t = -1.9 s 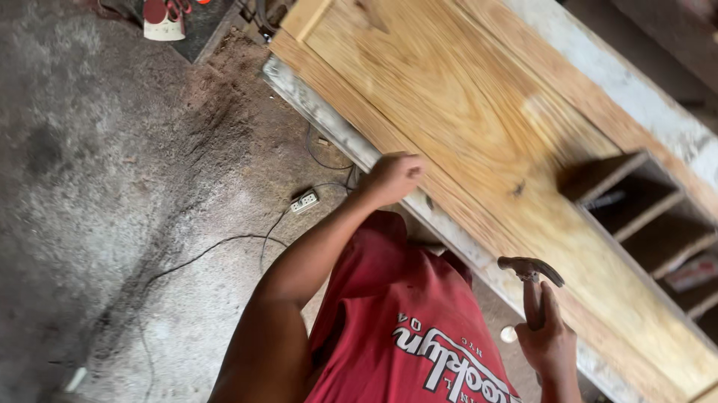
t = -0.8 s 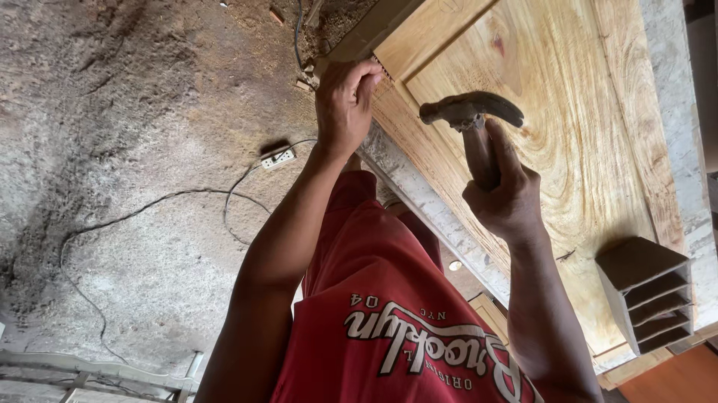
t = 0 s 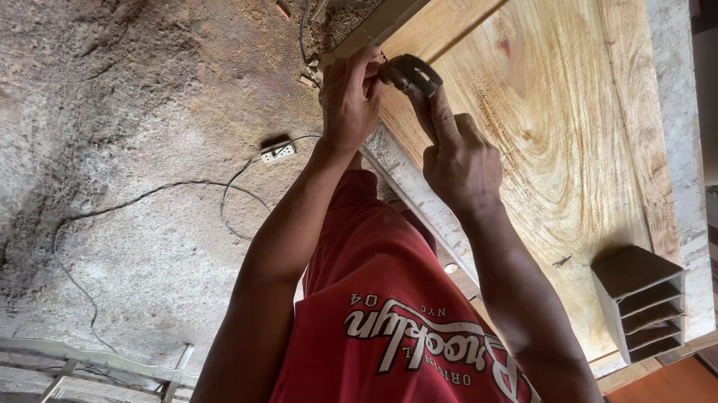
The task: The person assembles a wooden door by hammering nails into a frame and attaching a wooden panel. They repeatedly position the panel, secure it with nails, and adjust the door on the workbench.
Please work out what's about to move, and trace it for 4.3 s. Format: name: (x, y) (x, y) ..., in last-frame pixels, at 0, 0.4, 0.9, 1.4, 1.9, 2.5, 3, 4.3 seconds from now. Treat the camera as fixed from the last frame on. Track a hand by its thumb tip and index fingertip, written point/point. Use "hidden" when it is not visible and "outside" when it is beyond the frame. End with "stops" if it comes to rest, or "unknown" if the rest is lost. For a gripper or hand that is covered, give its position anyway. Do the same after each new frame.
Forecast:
claw hammer: (421, 95) (421, 105) (569, 199) (675, 366) (670, 341) (691, 332) (691, 332) (671, 321)
long wooden panel door: (544, 190) (544, 190) (544, 190) (544, 190) (530, 187) (570, 228) (594, 234) (683, 279)
single nail: (384, 58) (377, 74) hidden hidden hidden hidden hidden hidden
left hand: (382, 69)/(375, 49) (381, 76)/(371, 52) (444, 109)/(442, 72) (675, 243)/(715, 227) (696, 217)/outside (705, 226)/outside (700, 214)/(714, 201) (658, 284)/(661, 273)
right hand: (455, 143)/(443, 83) (452, 148)/(443, 83) (543, 230)/(569, 210) (651, 355)/(654, 357) (658, 352)/(660, 338) (657, 327)/(661, 317) (650, 328)/(652, 318) (663, 337)/(675, 335)

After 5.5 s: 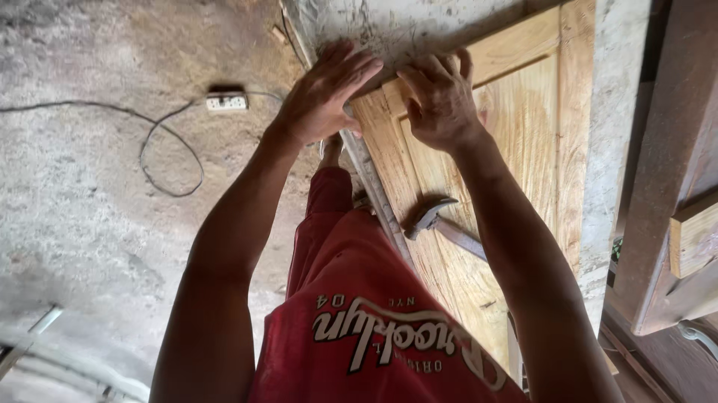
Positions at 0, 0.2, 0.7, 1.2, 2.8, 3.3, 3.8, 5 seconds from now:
claw hammer: (447, 228) (447, 228) (447, 228) (447, 228) (457, 222) (467, 225) (487, 216) (484, 221)
long wooden panel door: (510, 190) (510, 190) (510, 190) (510, 190) (487, 147) (459, 117) (463, 109) (463, 109)
left hand: (363, 130)/(378, 58) (364, 124)/(379, 57) (351, 138)/(412, 71) (333, 115)/(404, 80) unknown
right hand: (414, 93)/(402, 67) (420, 89)/(403, 69) (408, 90)/(402, 79) (463, 254)/(491, 237) (440, 208)/(446, 197) (453, 205)/(460, 194) (465, 204)/(464, 199) (459, 214)/(465, 203)

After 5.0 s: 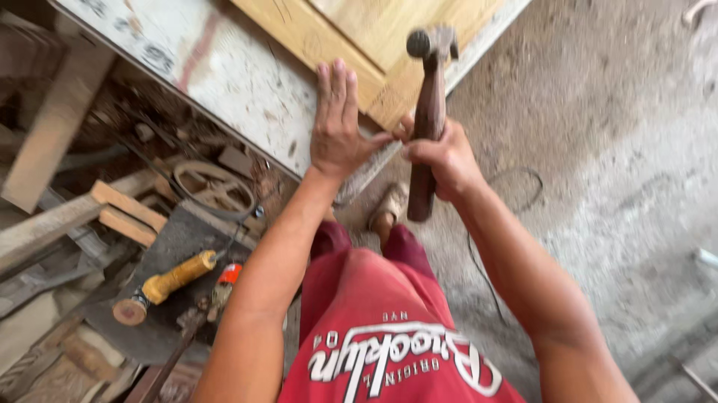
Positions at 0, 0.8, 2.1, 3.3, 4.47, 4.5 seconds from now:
claw hammer: (430, 106) (438, 163) (417, 129) (433, 122) (428, 147) (419, 152)
left hand: (403, 131)/(346, 65) (397, 129)/(343, 64) (390, 142)/(339, 80) (394, 136)/(344, 79) (389, 144)/(340, 83) (389, 142)/(339, 80)
right hand: (409, 148)/(408, 124) (405, 178)/(424, 164) (437, 168)/(443, 110) (435, 167)/(455, 128) (447, 178)/(448, 145) (447, 178)/(439, 145)

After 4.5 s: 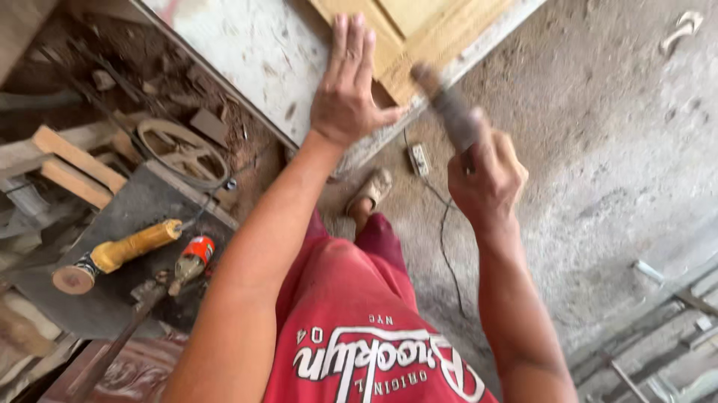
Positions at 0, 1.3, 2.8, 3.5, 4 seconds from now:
claw hammer: (453, 112) (492, 88) (478, 101) (486, 94) (457, 82)
left hand: (406, 103)/(364, 17) (427, 58)/(433, 53) (413, 59)/(414, 59) (409, 63)/(412, 32) (407, 53)/(414, 14)
right hand: (470, 148)/(479, 106) (481, 142)/(520, 86) (464, 149)/(499, 97) (478, 152)/(518, 100) (460, 156)/(488, 81)

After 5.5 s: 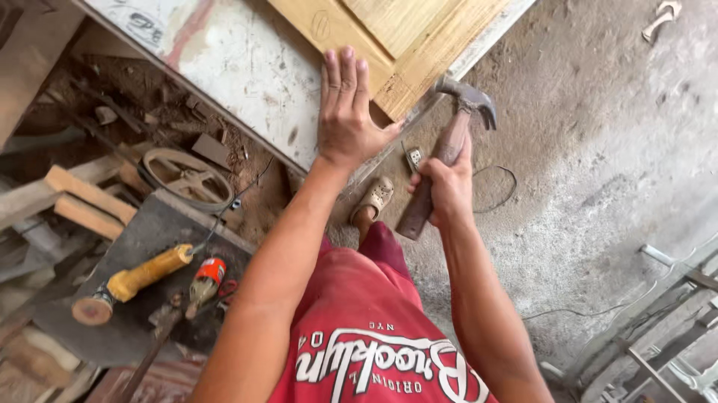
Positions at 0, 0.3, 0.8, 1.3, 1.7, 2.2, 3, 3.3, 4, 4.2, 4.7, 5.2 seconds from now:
claw hammer: (451, 142) (472, 121) (464, 99) (424, 118) (448, 116) (442, 141) (450, 179) (493, 288) (546, 234) outside outside outside
left hand: (398, 108)/(353, 43) (401, 120)/(357, 62) (398, 119)/(359, 58) (400, 127)/(355, 63) (401, 119)/(356, 56) (401, 124)/(363, 65) (397, 123)/(350, 57) (396, 156)/(348, 93) (254, 58)/outside outside outside outside
right hand: (428, 159)/(464, 112) (464, 158)/(495, 113) (457, 143)/(474, 97) (441, 164)/(445, 101) (456, 160)/(451, 93) (453, 170)/(442, 132) (442, 190)/(439, 154) (471, 299)/(517, 268) (532, 248)/(562, 193) (437, 73)/outside outside outside

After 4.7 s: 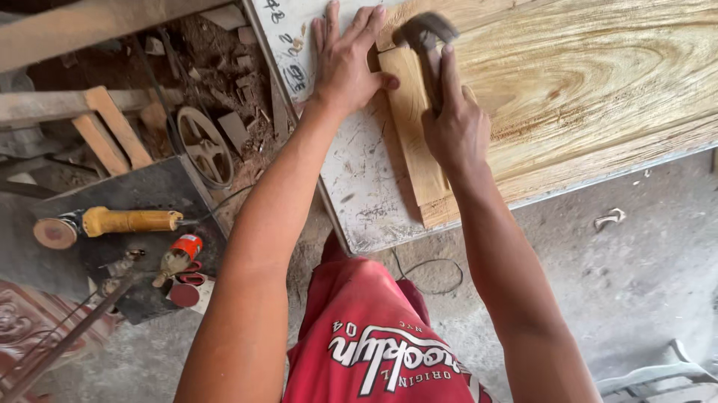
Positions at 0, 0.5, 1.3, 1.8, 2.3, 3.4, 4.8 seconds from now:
claw hammer: (431, 58) (418, 81) (334, 153) (370, 196) (370, 196) hidden hidden
small bunch of nails: outside outside outside outside outside (570, 209) hidden
left hand: (398, 91)/(376, 12) (392, 101)/(371, 26) (338, 95)/(333, 94) (410, 187)/(416, 148) (614, 329)/(633, 317) outside outside
right hand: (443, 111)/(458, 52) (435, 110)/(440, 61) (532, 354)/(529, 319) outside outside outside outside

